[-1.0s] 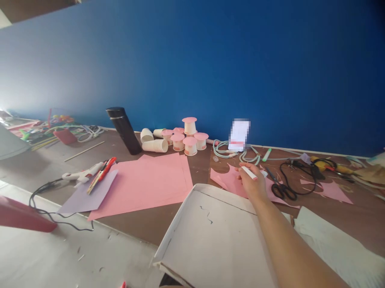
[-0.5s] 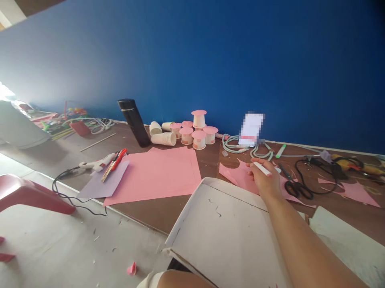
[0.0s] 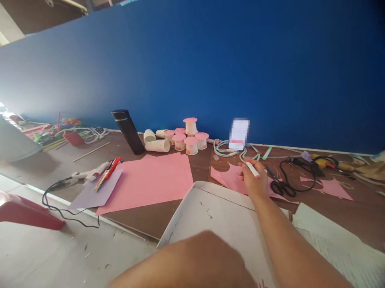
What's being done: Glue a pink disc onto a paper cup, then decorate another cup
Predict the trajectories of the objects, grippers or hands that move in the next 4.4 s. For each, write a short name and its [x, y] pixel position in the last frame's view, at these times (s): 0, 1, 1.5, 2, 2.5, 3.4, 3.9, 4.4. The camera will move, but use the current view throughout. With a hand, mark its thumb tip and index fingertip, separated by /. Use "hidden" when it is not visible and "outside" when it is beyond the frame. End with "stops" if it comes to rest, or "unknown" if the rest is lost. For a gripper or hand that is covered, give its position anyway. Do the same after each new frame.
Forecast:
white marker pen: [253, 170] [258, 170] [248, 175] [252, 174] [238, 181] [268, 172] [264, 171] [240, 176]
large scalloped pink paper scrap: [233, 179] [243, 176] [237, 169] [236, 143] [250, 146] [245, 160] stops
left hand: outside [224, 174]/[221, 172] [219, 165]/[219, 164] [208, 155]/[208, 157] [218, 161]/[217, 157] [222, 166]/[224, 157] [228, 179]/[235, 181] [223, 183]/[234, 186]
right hand: [244, 164]/[245, 159] [250, 165]/[253, 157] [244, 168]/[244, 157] [247, 166]/[248, 157] [232, 171]/[232, 160] [261, 164]/[264, 157] [257, 166]/[258, 158] [236, 176]/[235, 166]

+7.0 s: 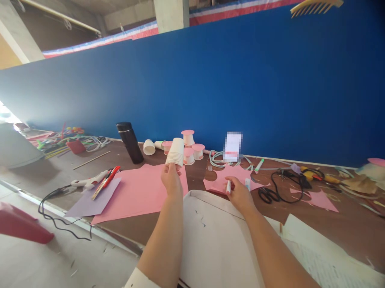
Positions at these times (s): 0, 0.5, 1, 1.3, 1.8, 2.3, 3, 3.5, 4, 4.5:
white marker pen: [229, 187] [245, 178] [252, 181] [254, 181] [271, 183] [249, 179] [252, 179] [253, 179] [272, 180] [269, 179]
large scalloped pink paper scrap: [233, 178] [228, 185] stops
stack of white paper cups: [176, 153] [217, 165] [237, 171] [238, 170] [254, 171] [236, 168] [234, 166] [241, 166] [262, 167] [265, 166]
left hand: [174, 165]/[174, 165] [208, 173]/[209, 172] [230, 182]/[227, 183] [233, 183]/[229, 184] [232, 184]/[230, 185] [228, 180]/[227, 181] [224, 179]/[225, 180] [226, 182]/[227, 183] stops
right hand: [229, 190]/[225, 179] [236, 171]/[237, 169] [235, 171]/[237, 168] [236, 169]/[249, 168] [252, 168]/[262, 168] [231, 172]/[247, 167] unknown

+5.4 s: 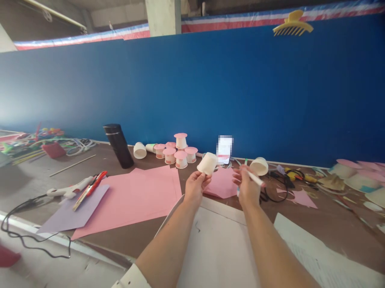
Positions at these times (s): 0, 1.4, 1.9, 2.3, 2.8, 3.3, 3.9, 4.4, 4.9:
white marker pen: [255, 178] [247, 181] [253, 184] [242, 182] [247, 182] [248, 183] [248, 183] [258, 183] [258, 182]
large scalloped pink paper scrap: [224, 183] [221, 187] [223, 187] [224, 192] [224, 192] [224, 192] [224, 192] [224, 186] [224, 186]
single white paper cup: [208, 164] [233, 172] [237, 171] [229, 171] [229, 174] [230, 176] [230, 176] [240, 175] [240, 175]
left hand: [206, 172]/[204, 173] [214, 193]/[208, 190] [220, 188]/[217, 183] [221, 174]/[222, 173] [220, 175]/[220, 177] [218, 178]/[216, 176] [221, 177]/[221, 178] [210, 189]/[211, 188] [211, 196]/[209, 193]
right hand: [242, 165]/[243, 163] [233, 173]/[235, 169] [241, 170]/[237, 168] [226, 173]/[230, 167] [231, 174]/[233, 164] [228, 174]/[234, 166] [229, 173]/[236, 165] [240, 171]/[247, 166] [238, 172]/[246, 167]

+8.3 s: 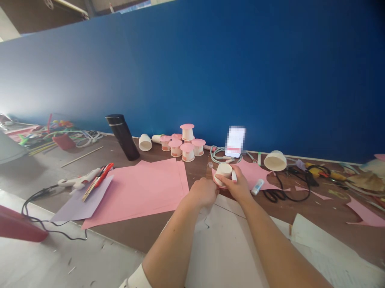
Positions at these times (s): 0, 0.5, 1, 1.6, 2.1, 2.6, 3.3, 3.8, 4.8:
white marker pen: [234, 176] [234, 176] [233, 177] [237, 183] [234, 183] [254, 169] [249, 174] [253, 172] [259, 170]
left hand: [218, 189]/[217, 196] [213, 166]/[213, 160] [226, 174]/[226, 165] [225, 175]/[225, 165] [226, 174]/[225, 165] [225, 174]/[224, 165] [223, 175]/[224, 165] [224, 176]/[225, 165] [222, 168]/[223, 161]
right hand: [219, 175]/[226, 166] [219, 175]/[226, 166] [222, 178]/[228, 165] [237, 184]/[235, 174] [239, 182]/[234, 178] [243, 169]/[240, 174] [238, 175]/[236, 181] [242, 171]/[242, 180] [244, 168]/[244, 172]

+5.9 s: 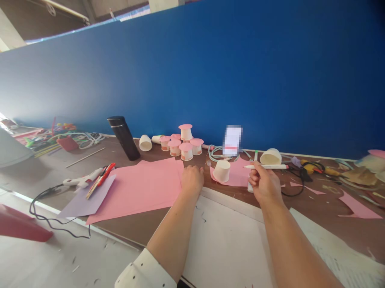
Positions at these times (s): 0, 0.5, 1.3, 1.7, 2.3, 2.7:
white marker pen: [267, 166] [254, 167] [254, 167] [251, 169] [233, 172] [230, 172]
left hand: [201, 168]/[198, 172] [220, 161]/[225, 156] [222, 166]/[226, 165] [224, 169]/[226, 165] [219, 167]/[226, 166] [207, 166]/[213, 162]
right hand: [254, 161]/[252, 163] [242, 165]/[241, 170] [241, 165]/[240, 169] [239, 166]/[237, 167] [221, 176]/[228, 163] [219, 175]/[225, 163]

